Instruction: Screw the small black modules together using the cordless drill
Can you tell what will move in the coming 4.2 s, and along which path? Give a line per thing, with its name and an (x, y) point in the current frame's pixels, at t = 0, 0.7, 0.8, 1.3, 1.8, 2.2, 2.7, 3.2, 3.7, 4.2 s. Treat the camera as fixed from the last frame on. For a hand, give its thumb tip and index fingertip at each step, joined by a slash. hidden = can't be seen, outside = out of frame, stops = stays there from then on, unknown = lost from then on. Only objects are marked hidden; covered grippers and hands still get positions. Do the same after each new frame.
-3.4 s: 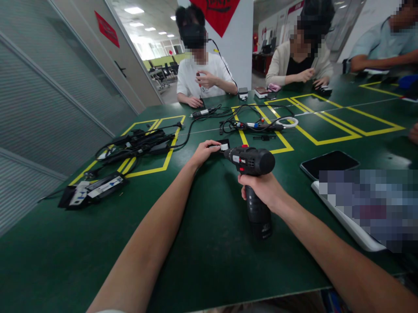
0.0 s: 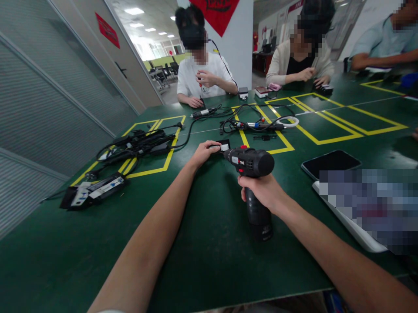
black cordless drill: (256, 179) (256, 179) (256, 179) (257, 179) (256, 179) (257, 178) (257, 178) (256, 179) (232, 195) (232, 205)
right hand: (238, 183)/(238, 182) (238, 183)/(238, 182) (238, 183)/(238, 182) (238, 183)/(239, 181) (238, 183)/(238, 181) (238, 183)/(239, 181) (239, 183)/(239, 180) (237, 183)/(236, 182) (233, 210)/(234, 171) (229, 220)/(226, 182)

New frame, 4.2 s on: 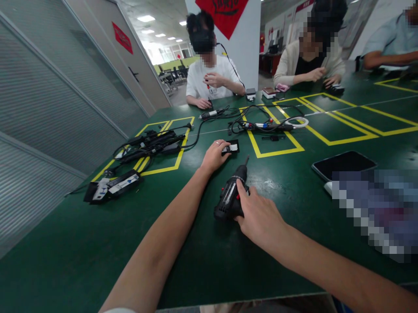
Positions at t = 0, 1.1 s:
black cordless drill: (240, 203) (248, 214)
right hand: (239, 217)/(237, 180) (243, 133)/(237, 135)

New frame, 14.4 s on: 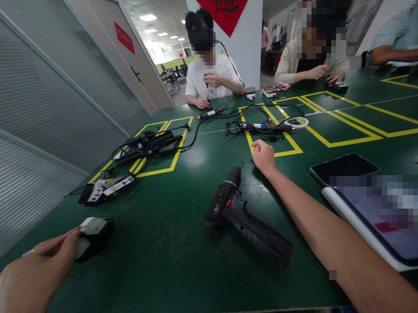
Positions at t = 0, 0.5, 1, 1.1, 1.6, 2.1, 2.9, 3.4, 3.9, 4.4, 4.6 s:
black cordless drill: (239, 217) (239, 217) (239, 217) (239, 217) (231, 210) (244, 196) (274, 190) (273, 191) (266, 188) (248, 186) (250, 180)
small black module with white label: hidden hidden (123, 227) (140, 208) (228, 153) (227, 155) (227, 154) (227, 154) (228, 152) (225, 149) (219, 152)
right hand: (259, 148)/(251, 146) (259, 148)/(251, 146) (259, 148)/(251, 147) (257, 147)/(250, 146) (226, 227)/(227, 189) (241, 209)/(245, 169) (250, 192)/(250, 194) (251, 193)/(251, 195) (244, 191)/(247, 197) (231, 193)/(229, 176) (231, 185)/(230, 172)

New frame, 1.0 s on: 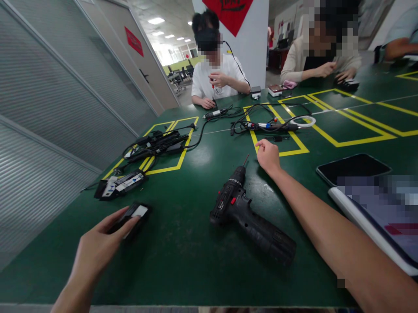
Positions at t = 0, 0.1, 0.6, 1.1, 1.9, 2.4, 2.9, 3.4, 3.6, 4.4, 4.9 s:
black cordless drill: (244, 215) (244, 215) (235, 208) (248, 194) (278, 189) (277, 190) (270, 186) (252, 184) (254, 179) (262, 185) (264, 182)
small black module with white label: (133, 221) (148, 204) (233, 152) (231, 154) (231, 153) (231, 153) (232, 151) (230, 148) (224, 151) (230, 148) (230, 148)
left hand: (132, 218)/(125, 209) (152, 202)/(146, 193) (236, 155)/(233, 144) (234, 157)/(234, 150) (233, 156)/(234, 153) (232, 156)/(234, 153) (233, 155)/(234, 151) (231, 155)/(231, 149) stops
right hand: (263, 148)/(255, 146) (261, 146)/(254, 145) (230, 224)/(232, 187) (244, 206)/(249, 168) (254, 190)/(254, 192) (255, 191)/(255, 193) (248, 189)/(251, 195) (235, 191)/(233, 174) (235, 183)/(234, 170) (243, 187)/(243, 188) (245, 185)/(246, 186)

